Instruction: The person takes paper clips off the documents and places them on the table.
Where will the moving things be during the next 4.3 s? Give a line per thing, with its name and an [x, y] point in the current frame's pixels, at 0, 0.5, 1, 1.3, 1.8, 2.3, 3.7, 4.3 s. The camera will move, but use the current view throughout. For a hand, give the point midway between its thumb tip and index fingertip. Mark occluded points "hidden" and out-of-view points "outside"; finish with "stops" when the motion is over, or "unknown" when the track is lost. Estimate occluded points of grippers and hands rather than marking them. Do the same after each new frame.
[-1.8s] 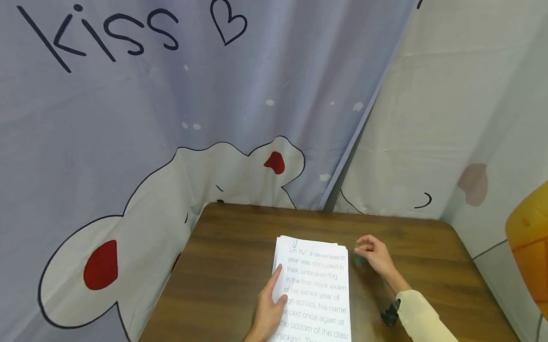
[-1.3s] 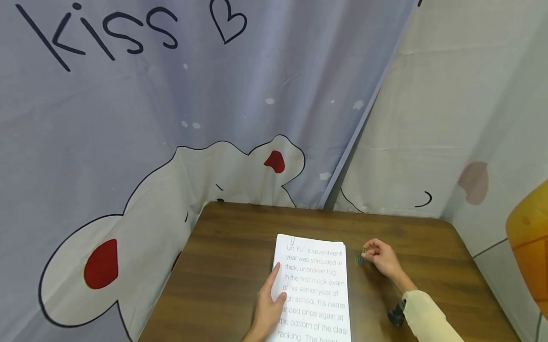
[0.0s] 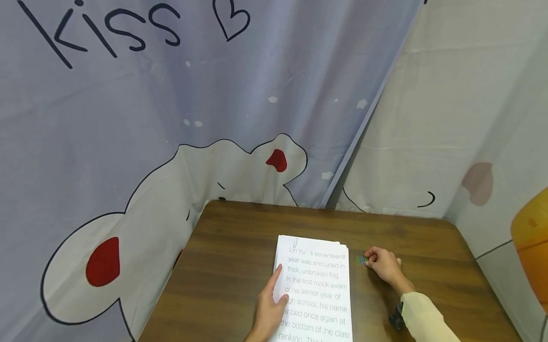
stack of printed sheets: [313, 294] [315, 294] [317, 295] [319, 295] [325, 294] [326, 294] stops
left hand: [281, 279] [282, 279] [285, 280] [287, 280] [292, 279] [292, 279] [298, 278] [297, 278]
right hand: [361, 259] [361, 258] [358, 241] [355, 231] [343, 229] [321, 229] [306, 241] [305, 241]

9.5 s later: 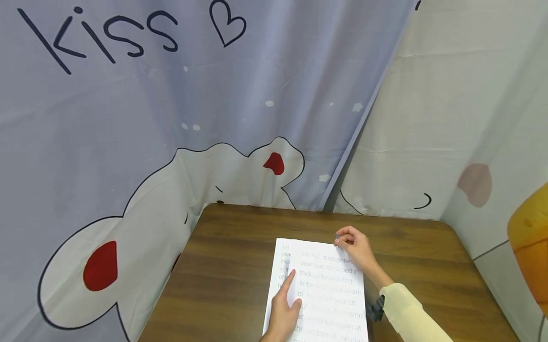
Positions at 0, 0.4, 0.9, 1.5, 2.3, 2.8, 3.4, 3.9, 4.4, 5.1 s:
stack of printed sheets: [327, 297] [325, 297] [322, 297] [319, 295] [312, 293] [310, 293] [307, 292] [307, 292] [303, 290] [280, 284]
blue paper clip: [337, 239] [345, 241] [353, 243] [365, 251] [373, 257] [371, 259] [371, 261] stops
left hand: [294, 282] [292, 281] [290, 280] [287, 280] [280, 277] [278, 278] [276, 277] [275, 279] [273, 276] [254, 267]
right hand: [334, 237] [341, 238] [347, 239] [361, 246] [369, 254] [366, 256] [365, 259] stops

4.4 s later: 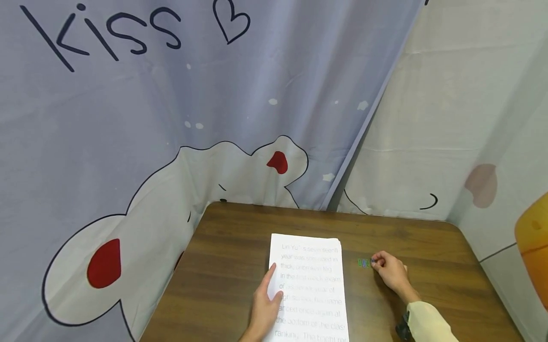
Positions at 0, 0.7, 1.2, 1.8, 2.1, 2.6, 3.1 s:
stack of printed sheets: [306, 291] [282, 284] [266, 279] [250, 277] [243, 275] [231, 275] [231, 277]
left hand: [276, 276] [256, 266] [241, 264] [225, 258] [219, 257] [210, 255] [212, 256]

